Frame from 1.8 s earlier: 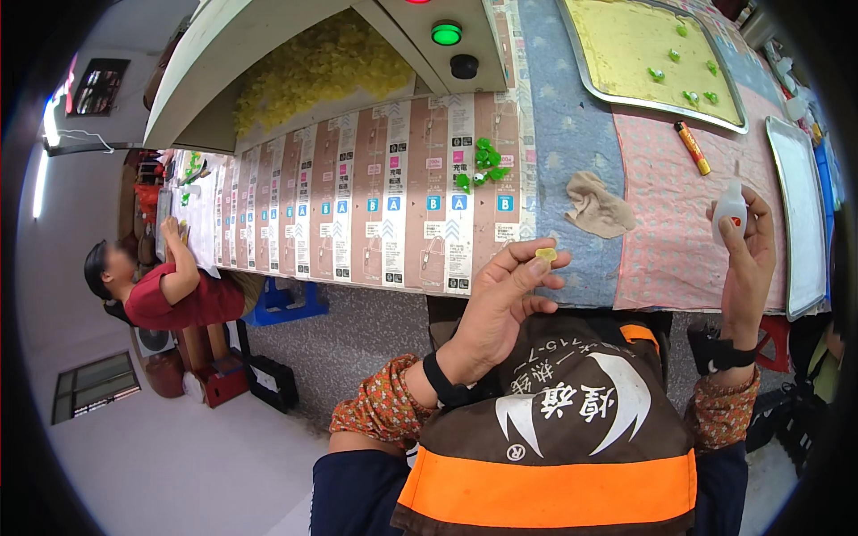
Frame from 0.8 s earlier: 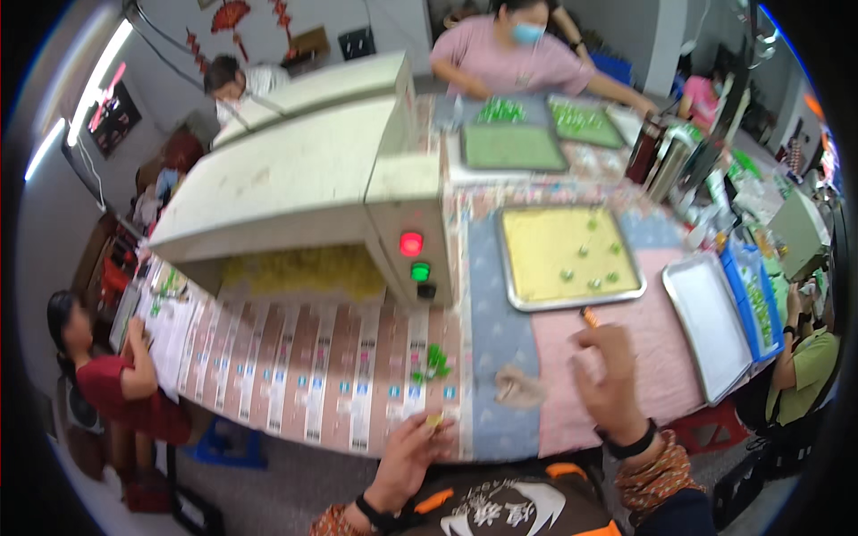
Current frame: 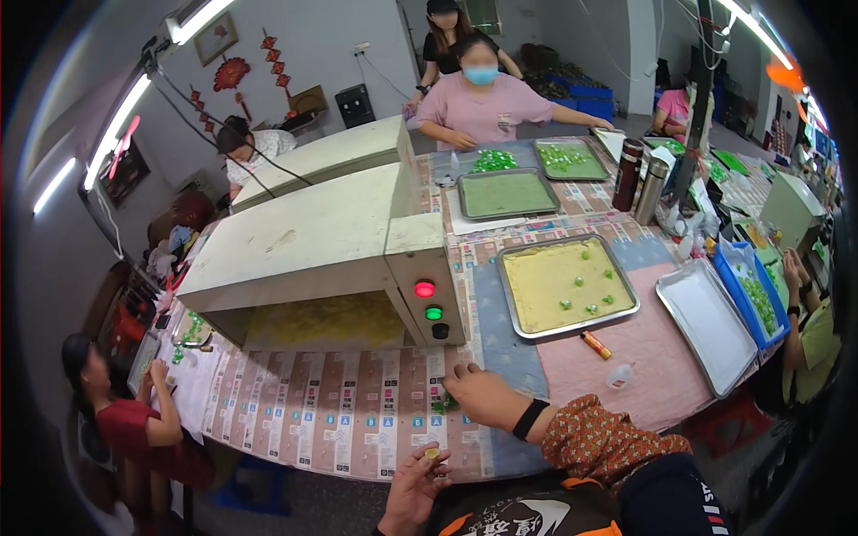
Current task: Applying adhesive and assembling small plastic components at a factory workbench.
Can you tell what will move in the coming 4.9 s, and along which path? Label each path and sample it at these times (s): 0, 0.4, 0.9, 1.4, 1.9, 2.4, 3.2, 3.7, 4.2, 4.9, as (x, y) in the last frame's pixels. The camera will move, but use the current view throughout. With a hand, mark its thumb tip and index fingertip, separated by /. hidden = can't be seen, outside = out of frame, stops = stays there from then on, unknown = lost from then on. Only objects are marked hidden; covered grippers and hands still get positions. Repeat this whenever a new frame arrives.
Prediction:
translucent yellow plastic shell: (432, 453) (439, 450) (448, 451) (479, 444) (484, 445) (493, 447) (504, 449) (508, 451) stops
green plastic toy piece with eyes: hidden hidden (521, 418) (554, 415) (551, 419) (549, 420) (503, 448) (507, 448) stops
left hand: (426, 460)/(431, 441) (433, 459)/(441, 446) (442, 456)/(451, 443) (471, 449)/(483, 435) (478, 450)/(488, 438) (486, 451)/(495, 437) (502, 458)/(505, 438) (506, 462)/(507, 441) stops
right hand: (464, 395)/(456, 384) (474, 402)/(467, 391) (525, 424)/(522, 415) (559, 419)/(563, 411) (570, 416)/(567, 408) (565, 423)/(558, 416) (520, 453)/(516, 445) (520, 453)/(516, 446) (522, 455)/(519, 450) (523, 458)/(524, 453)

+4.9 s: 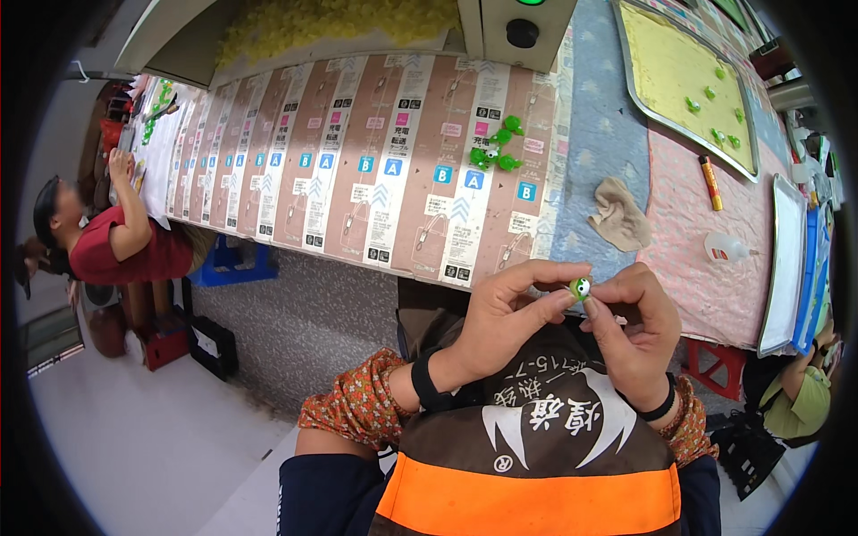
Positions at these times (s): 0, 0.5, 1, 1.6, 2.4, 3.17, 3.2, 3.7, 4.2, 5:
translucent yellow plastic shell: (575, 289) (575, 290) (577, 293) (578, 286) (580, 300) (573, 311) (573, 312) (572, 331) (572, 338) (574, 347)
green plastic toy piece with eyes: (581, 287) (581, 289) (581, 290) (580, 285) (582, 299) (577, 309) (577, 310) (577, 329) (576, 337) (578, 346)
left hand: (564, 302)/(578, 269) (569, 304)/(582, 273) (566, 305)/(580, 270) (569, 294)/(578, 274) (567, 311)/(573, 274) (560, 312)/(561, 297) (560, 312)/(561, 297) (561, 325)/(560, 313) (557, 332)/(554, 317) (568, 341)/(558, 315)
right hand: (594, 304)/(601, 298) (593, 306)/(601, 300) (594, 306)/(601, 302) (597, 303)/(601, 299) (600, 305)/(598, 287) (586, 323)/(591, 311) (586, 324)/(591, 313) (585, 341)/(597, 334) (589, 349)/(599, 339) (588, 356)/(602, 348)

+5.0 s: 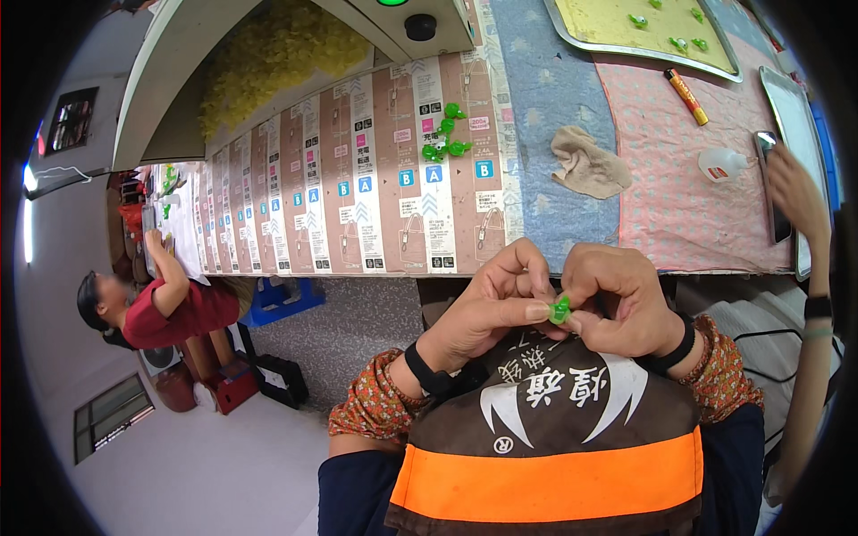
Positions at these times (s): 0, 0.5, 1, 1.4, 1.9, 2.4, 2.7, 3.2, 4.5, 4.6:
green plastic toy piece with eyes: (560, 310) (559, 313) (562, 312) (560, 315) (562, 316) (567, 310) (563, 311) (592, 284) (602, 256) (604, 253)
left hand: (548, 307)/(537, 282) (541, 307)/(534, 283) (545, 307)/(538, 283) (543, 307)/(538, 283) (544, 307)/(539, 283) (548, 304)/(543, 280) (552, 305)/(538, 281) (577, 276)/(572, 256) (582, 256)/(577, 239) (584, 253)/(578, 235)
right hand: (576, 318)/(590, 307) (574, 319)/(588, 312) (577, 320)/(590, 314) (576, 321)/(589, 314) (577, 324)/(588, 318) (580, 320)/(590, 316) (580, 324)/(585, 319) (608, 305)/(620, 285) (625, 280)/(634, 258) (628, 277)/(635, 254)

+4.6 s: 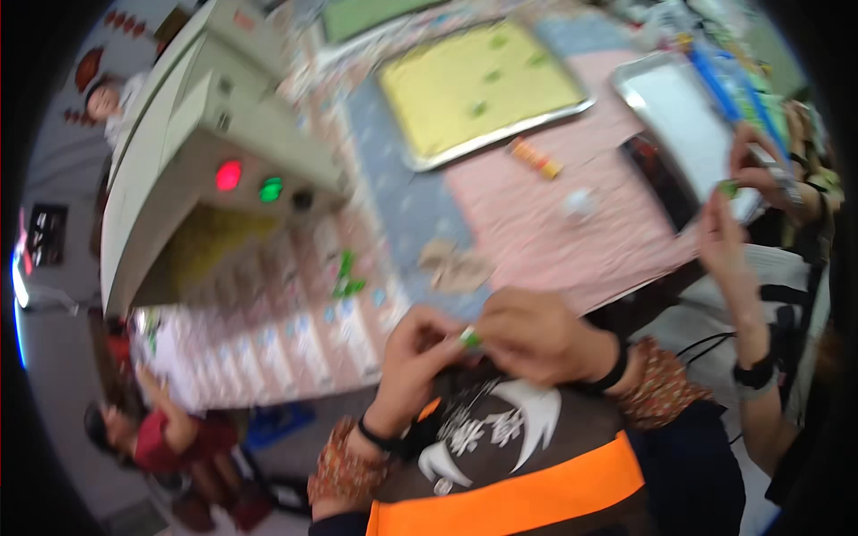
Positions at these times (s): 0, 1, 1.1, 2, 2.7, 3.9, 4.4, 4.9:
left hand: (458, 342)/(451, 330) (457, 355)/(454, 343) (457, 357)/(454, 346) (453, 364)/(456, 336) (462, 361)/(462, 348) (441, 345)/(452, 329) (451, 352)/(448, 331) (450, 349)/(446, 330)
right hand: (494, 349)/(484, 333) (484, 351)/(483, 345) (484, 352)/(483, 348) (483, 353)/(470, 349) (483, 355)/(481, 348) (487, 352)/(479, 341) stops

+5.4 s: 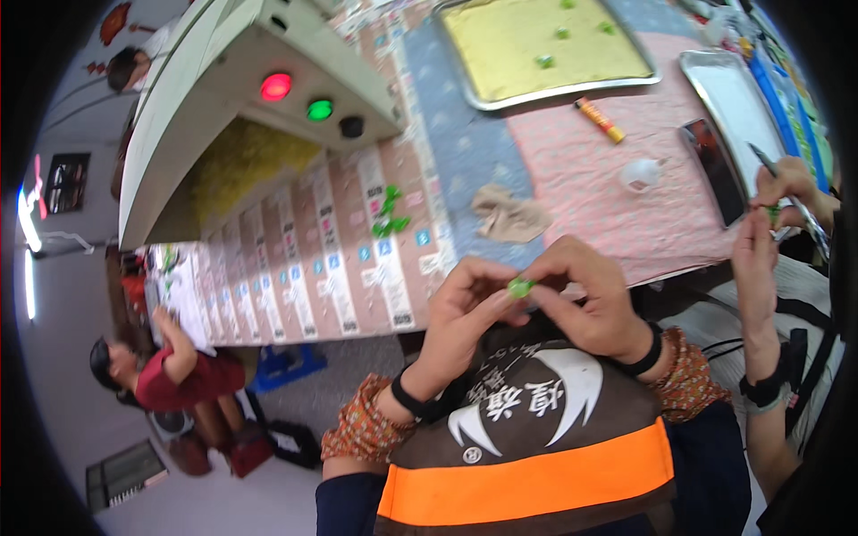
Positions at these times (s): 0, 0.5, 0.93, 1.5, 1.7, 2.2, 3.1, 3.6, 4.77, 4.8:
translucent yellow plastic shell: (517, 288) (513, 289) (514, 294) (516, 305) (511, 304) (505, 296) (509, 301) (514, 304) (503, 305) (502, 305)
green plastic toy piece with eyes: (520, 288) (518, 286) (517, 292) (520, 304) (517, 302) (512, 296) (516, 302) (519, 304) (508, 306) (508, 306)
left hand: (507, 294)/(509, 274) (505, 299)/(503, 276) (501, 305)/(497, 283) (505, 314)/(500, 303) (504, 315)/(499, 296) (499, 309)/(491, 284) (503, 311)/(497, 287) (507, 310)/(502, 292) (495, 309)/(488, 295) (495, 309)/(489, 295)
right hand: (538, 291)/(534, 279) (529, 300)/(524, 267) (525, 309)/(519, 280) (524, 320)/(521, 292) (521, 319)/(519, 290) (518, 312)/(514, 281) (520, 314)/(514, 290) (522, 316)/(518, 295) (517, 319)/(511, 297) (516, 319)/(510, 297)

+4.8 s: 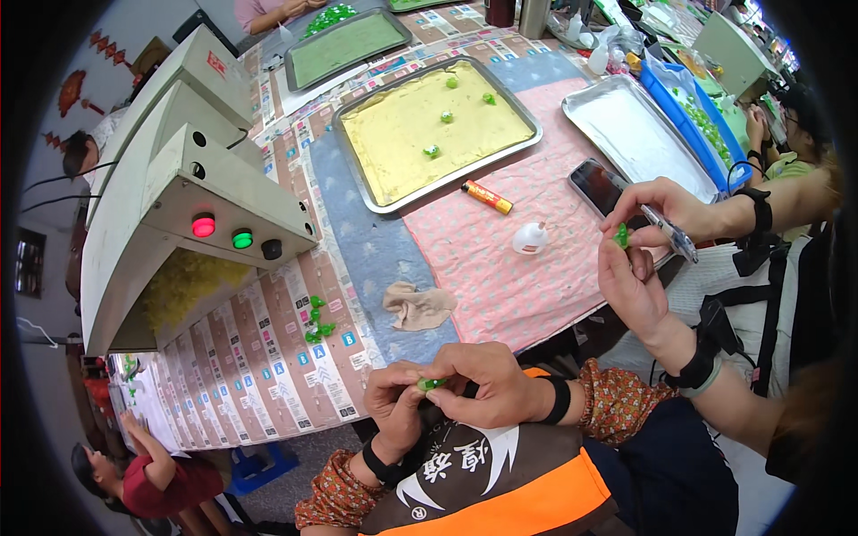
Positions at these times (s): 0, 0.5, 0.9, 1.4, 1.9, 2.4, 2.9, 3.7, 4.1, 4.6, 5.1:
translucent yellow plastic shell: (424, 385) (423, 382) (424, 368) (415, 361) (417, 367) (424, 375) (425, 368) (423, 375) (426, 383) stops
green plastic toy piece with eyes: (429, 385) (427, 381) (430, 365) (420, 361) (419, 366) (426, 373) (428, 367) (428, 373) (431, 380) stops
left hand: (420, 389)/(412, 378) (418, 385)/(409, 375) (418, 373)/(408, 363) (409, 367)/(414, 353) (417, 378)/(411, 356) (426, 382)/(414, 366) (421, 381)/(415, 356) (424, 389)/(409, 370) (423, 393)/(412, 380) (429, 394)/(419, 383) (423, 397)/(412, 382)
right hand: (438, 394)/(426, 377) (434, 391)/(427, 376) (433, 379)/(422, 360) (434, 364)/(416, 350) (434, 369)/(427, 363) (439, 373)/(434, 370) (446, 368)/(438, 362) (438, 385)/(425, 359) (438, 389)/(427, 372) (440, 392)/(437, 378) (444, 394)/(432, 376)

